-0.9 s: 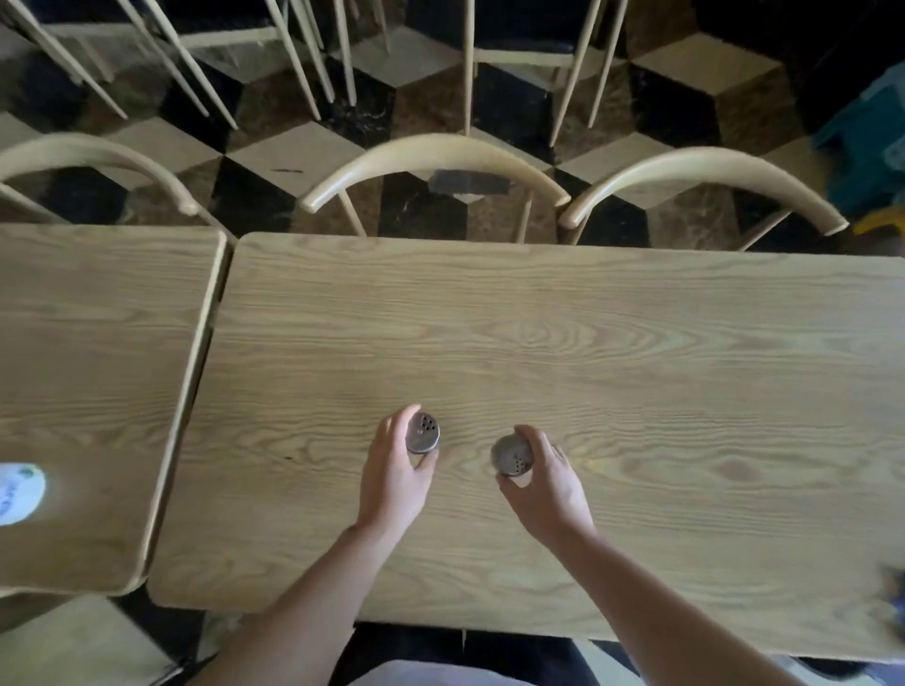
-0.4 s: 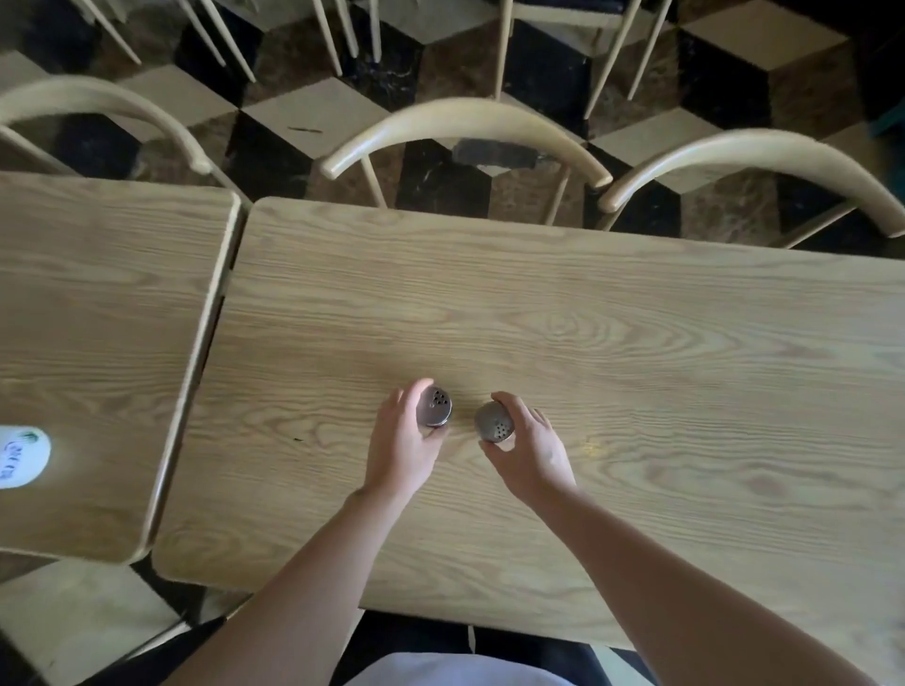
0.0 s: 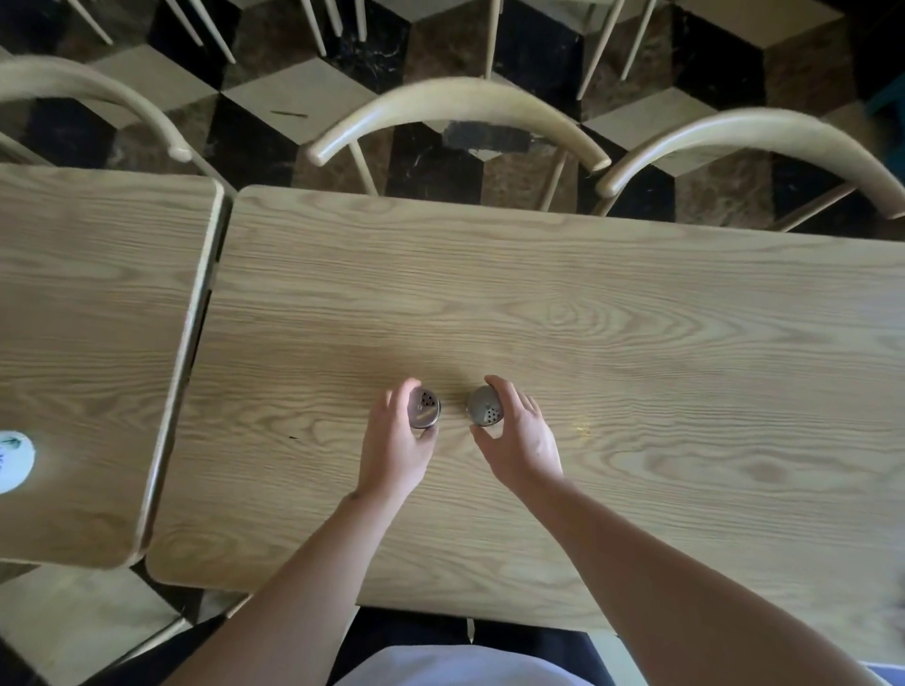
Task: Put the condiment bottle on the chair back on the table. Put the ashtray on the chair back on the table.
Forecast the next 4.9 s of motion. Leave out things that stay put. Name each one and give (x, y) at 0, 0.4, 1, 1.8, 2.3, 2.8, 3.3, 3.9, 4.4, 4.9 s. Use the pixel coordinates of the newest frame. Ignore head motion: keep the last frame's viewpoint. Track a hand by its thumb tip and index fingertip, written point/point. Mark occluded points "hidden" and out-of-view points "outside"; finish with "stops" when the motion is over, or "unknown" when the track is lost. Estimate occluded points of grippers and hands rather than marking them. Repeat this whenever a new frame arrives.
left hand: (435, 425)/(419, 384) (424, 483)/(408, 448) (544, 668)/(563, 670) outside outside outside outside outside outside outside
right hand: (475, 428)/(487, 377) (516, 502)/(547, 451) outside outside outside outside outside outside outside outside

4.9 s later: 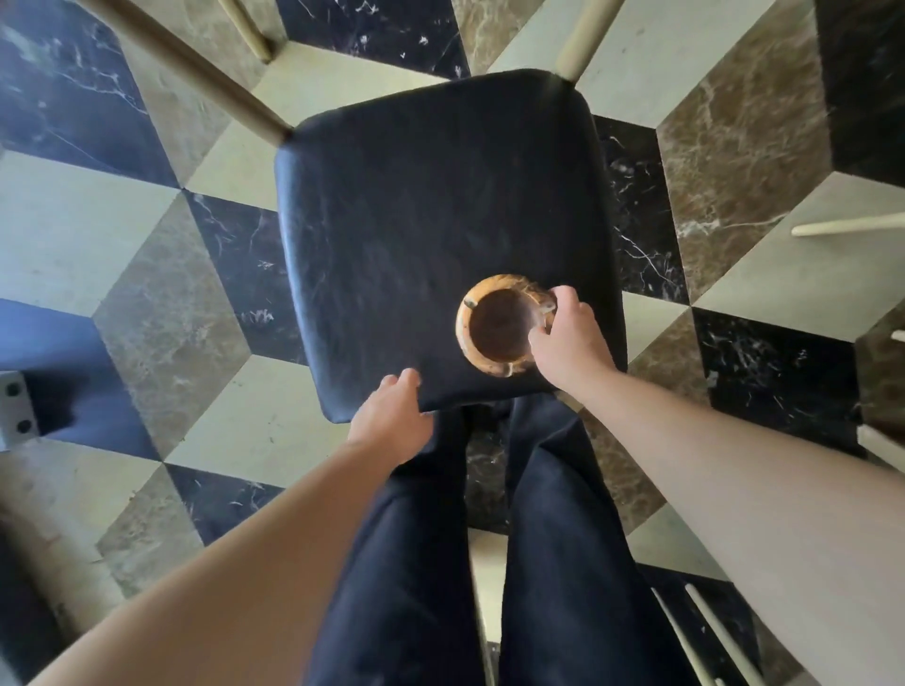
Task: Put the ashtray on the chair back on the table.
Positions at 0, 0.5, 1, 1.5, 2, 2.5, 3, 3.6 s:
round brown ashtray: (505, 325) (629, 549) outside outside outside outside outside outside
left hand: (423, 408)/(416, 375) (376, 548)/(379, 527) (512, 548)/(493, 505) outside/(822, 656) outside outside outside outside
right hand: (538, 320)/(553, 285) (661, 579)/(696, 550) outside outside outside outside outside outside

